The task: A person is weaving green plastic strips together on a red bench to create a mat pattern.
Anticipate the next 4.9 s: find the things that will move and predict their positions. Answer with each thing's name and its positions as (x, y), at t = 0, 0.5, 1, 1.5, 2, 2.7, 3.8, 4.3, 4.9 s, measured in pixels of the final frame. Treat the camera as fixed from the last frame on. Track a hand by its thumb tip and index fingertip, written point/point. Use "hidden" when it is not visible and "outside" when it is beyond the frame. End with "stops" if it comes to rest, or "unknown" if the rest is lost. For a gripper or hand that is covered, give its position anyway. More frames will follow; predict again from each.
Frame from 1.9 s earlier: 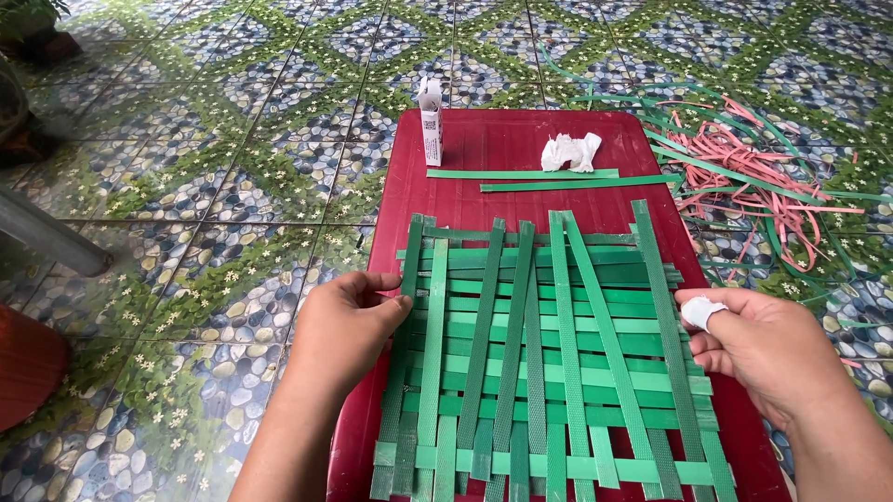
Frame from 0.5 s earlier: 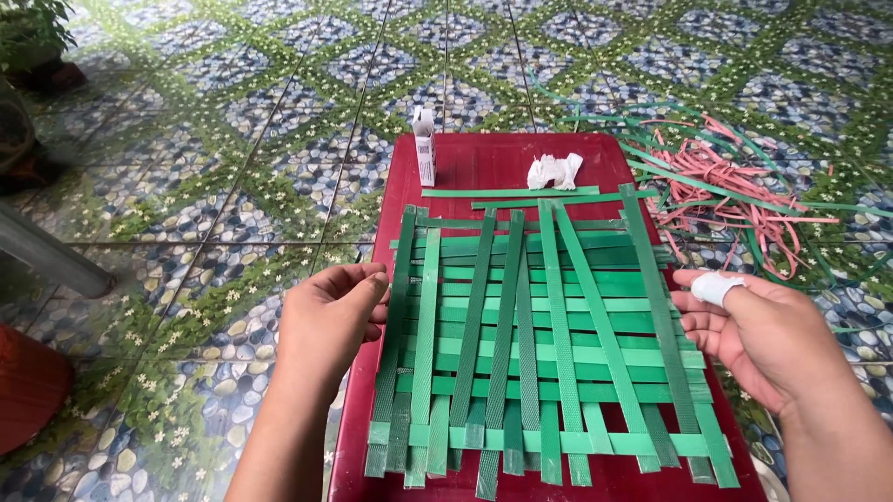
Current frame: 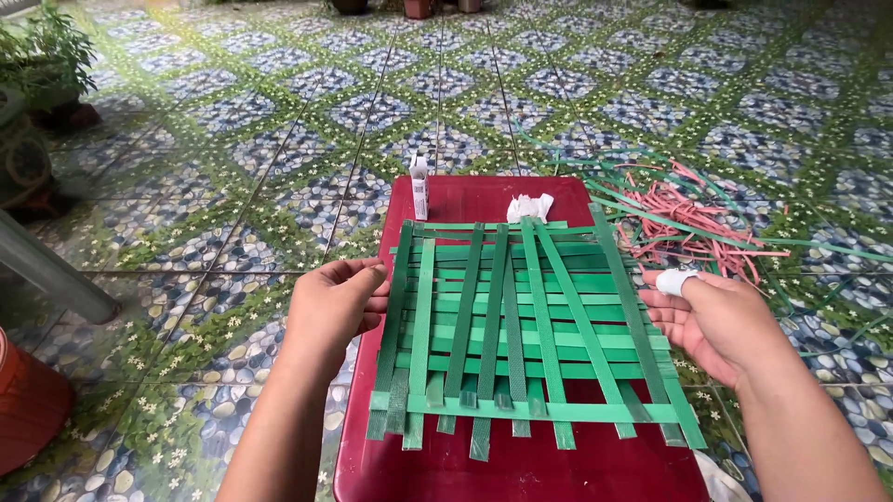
woven green strip mat frame: (519, 329) (518, 318) (519, 302) (523, 296) (523, 292) (528, 282) (529, 288) (521, 316) (520, 320)
left hand: (382, 269)/(383, 271) (377, 259)/(382, 264) (369, 242)/(369, 242) (365, 230)/(369, 232) (362, 228)/(365, 230) (363, 221)/(367, 220) (371, 231)/(373, 231) (376, 252)/(379, 253) (374, 258)/(380, 260)
right hand: (664, 284)/(650, 278) (670, 271)/(646, 264) (677, 248)/(658, 243) (682, 236)/(664, 233) (688, 234)/(668, 230) (695, 222)/(679, 221) (696, 228)/(673, 224) (677, 253)/(656, 252) (677, 256)/(656, 255)

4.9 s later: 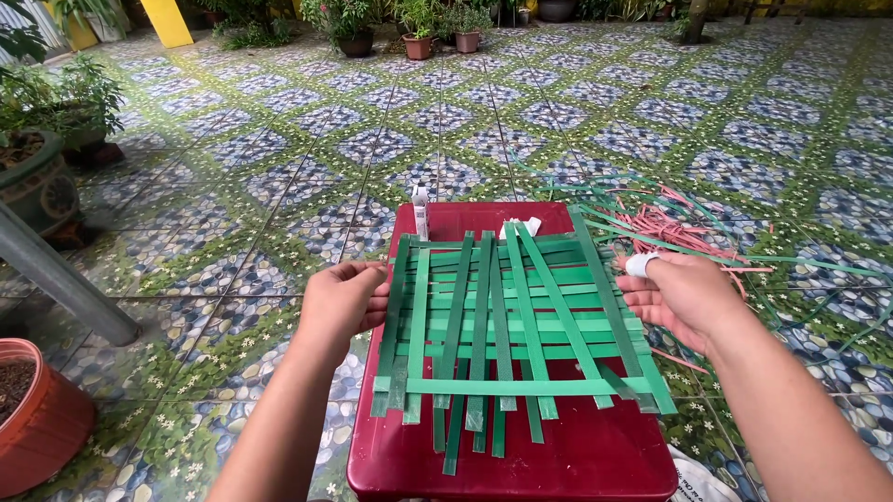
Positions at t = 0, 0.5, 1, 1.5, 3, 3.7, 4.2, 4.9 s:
woven green strip mat frame: (505, 319) (504, 301) (510, 285) (511, 289) (507, 322) (504, 311) (507, 324) (496, 363)
left hand: (383, 268)/(388, 271) (373, 256)/(379, 254) (373, 239)/(376, 237) (379, 241)/(381, 242) (380, 271)/(385, 272) (375, 269)/(379, 266) (383, 281)/(386, 284) (395, 318)/(399, 323)
right hand: (633, 263)/(619, 263) (643, 255)/(623, 250) (653, 240)/(633, 234) (649, 243)/(634, 242) (635, 263)/(616, 263) (638, 265)/(614, 256) (631, 279)/(614, 272) (603, 325)/(591, 321)

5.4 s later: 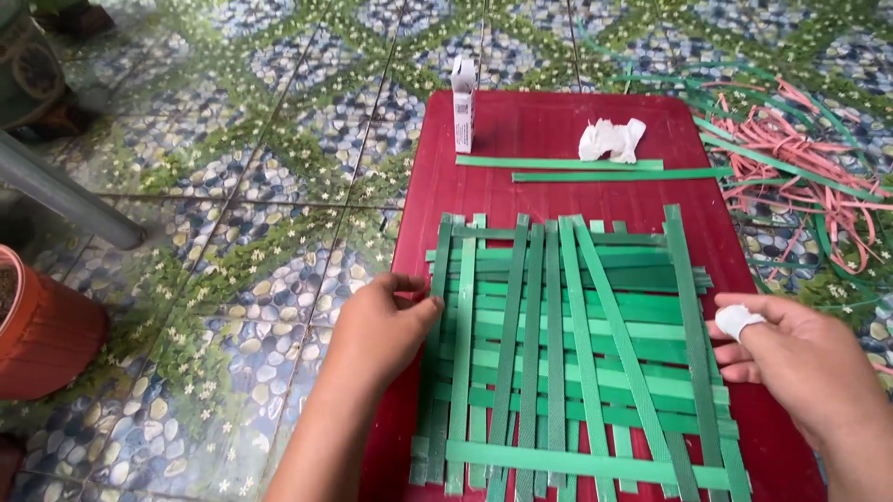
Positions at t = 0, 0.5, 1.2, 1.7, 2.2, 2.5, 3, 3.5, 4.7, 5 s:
left hand: (434, 301)/(425, 290) (440, 314)/(426, 288) (460, 275)/(439, 233) (469, 261)/(451, 222) (467, 276)/(458, 253) (470, 271)/(451, 244) (438, 286)/(425, 266) (440, 285)/(429, 262) (447, 289)/(438, 255) (442, 302)/(448, 270)
right hand: (739, 332)/(715, 300) (729, 333)/(707, 305) (692, 339)/(689, 313) (687, 341)/(687, 310) (686, 340)/(687, 309) (687, 342)/(688, 311) (684, 347)/(692, 309) (683, 347)/(690, 310) (693, 354)/(695, 325) (689, 357)/(692, 323)

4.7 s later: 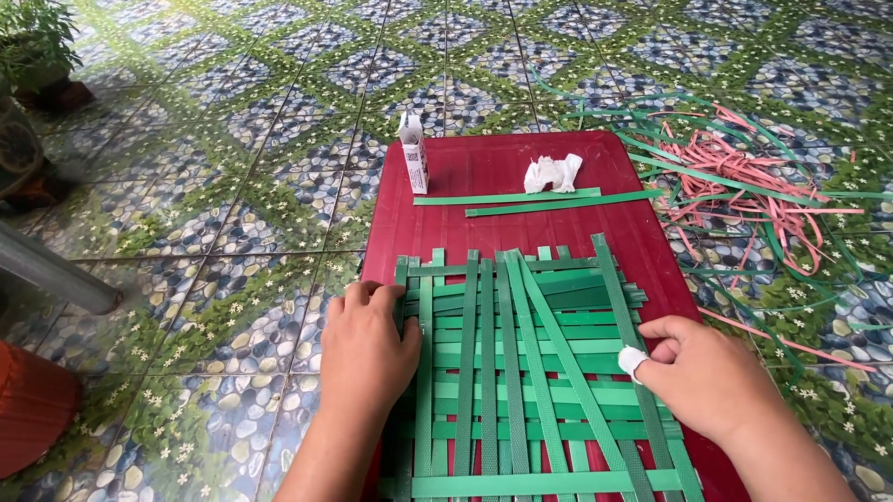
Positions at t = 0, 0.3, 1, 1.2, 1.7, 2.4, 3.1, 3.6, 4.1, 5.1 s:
woven green strip mat frame: (523, 376) (523, 376) (524, 377) (523, 375) (524, 375) (523, 375) (519, 370) (480, 366) (462, 365) (455, 355)
left hand: (406, 321)/(397, 291) (403, 335)/(408, 304) (446, 345)/(422, 306) (435, 342)/(408, 301) (411, 339)/(392, 308) (400, 334)/(390, 313) (397, 319)/(394, 306) (371, 306)/(388, 307) (354, 302)/(335, 290) (351, 291)/(365, 280)
right hand: (638, 362)/(641, 335) (635, 365)/(639, 333) (633, 356)/(641, 325) (636, 364)/(639, 339) (635, 361)/(639, 344) (645, 357)/(638, 344) (643, 348)/(644, 329) (641, 346)/(639, 327) (644, 352)/(634, 333) (589, 403)/(555, 331)

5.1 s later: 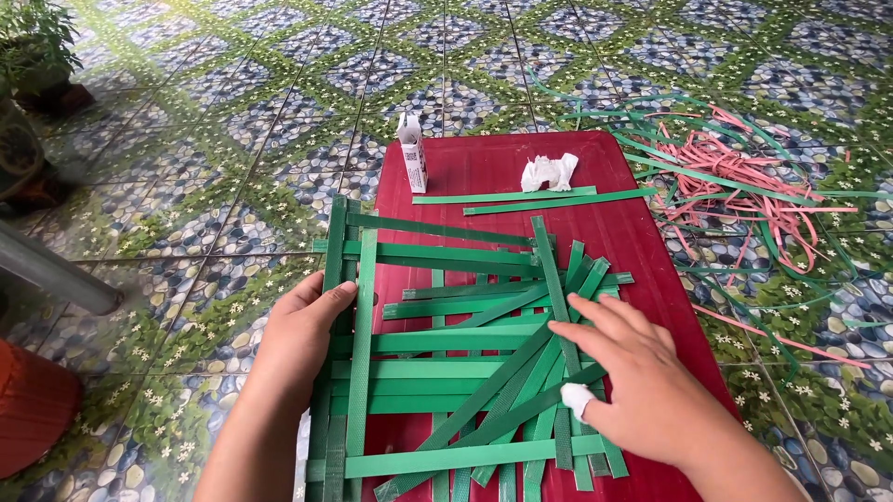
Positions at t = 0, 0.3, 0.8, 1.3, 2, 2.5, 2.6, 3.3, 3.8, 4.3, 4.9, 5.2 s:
woven green strip mat frame: (455, 349) (448, 353) (453, 355) (454, 358) (458, 362) (468, 369) (471, 368) (472, 363) (466, 370) (459, 357) (473, 358) (499, 353)
bunch of loose green strips: (513, 365) (510, 366) (502, 352) (513, 341) stops
left hand: (352, 286)/(366, 275) (357, 291)/(366, 290) (372, 298)/(370, 314) (380, 295)/(366, 316) (406, 322)/(387, 322) (390, 314)/(341, 288) (396, 312)/(320, 274) (376, 293)/(368, 305) (398, 299)/(389, 308) (350, 264)/(379, 262) (377, 250)/(406, 239) (375, 214)/(450, 199)
right hand: (586, 396)/(553, 326) (535, 428)/(499, 346) (531, 407)/(497, 344) (558, 378)/(512, 346) (547, 386)/(500, 349) (537, 389)/(499, 336) (534, 389)/(499, 333) (530, 392)/(498, 340) (530, 392)/(498, 345) (582, 353)/(571, 302) stops

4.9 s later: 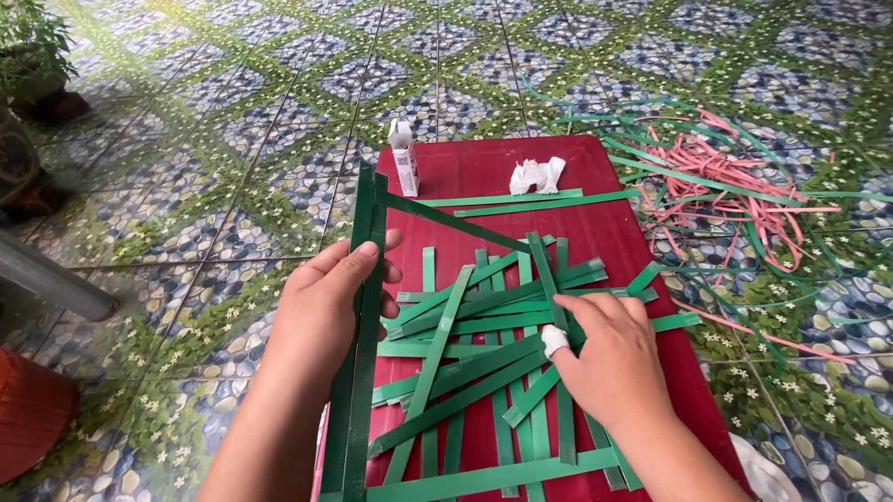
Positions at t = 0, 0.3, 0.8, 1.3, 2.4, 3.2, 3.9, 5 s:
woven green strip mat frame: (463, 349) (487, 342) (489, 362) (489, 356) (505, 372) (514, 373) (606, 318) (410, 386)
bunch of loose green strips: (495, 346) (495, 346) (495, 346) (510, 326) (510, 329) (510, 342) (506, 345) (504, 339)
left hand: (372, 247)/(400, 237) (370, 212)/(441, 199) (554, 345)/(542, 301) (612, 383)/(582, 292) (606, 375)/(587, 297) (597, 355)/(596, 349) (576, 360)/(592, 324) (482, 286)/(477, 284)
right hand: (559, 342)/(559, 298) (563, 343)/(559, 303) (484, 470)/(516, 456) (485, 472)/(564, 462) (494, 486)/(561, 468) (561, 469)/(581, 466) (633, 381)/(679, 406) (611, 457)/(622, 447)

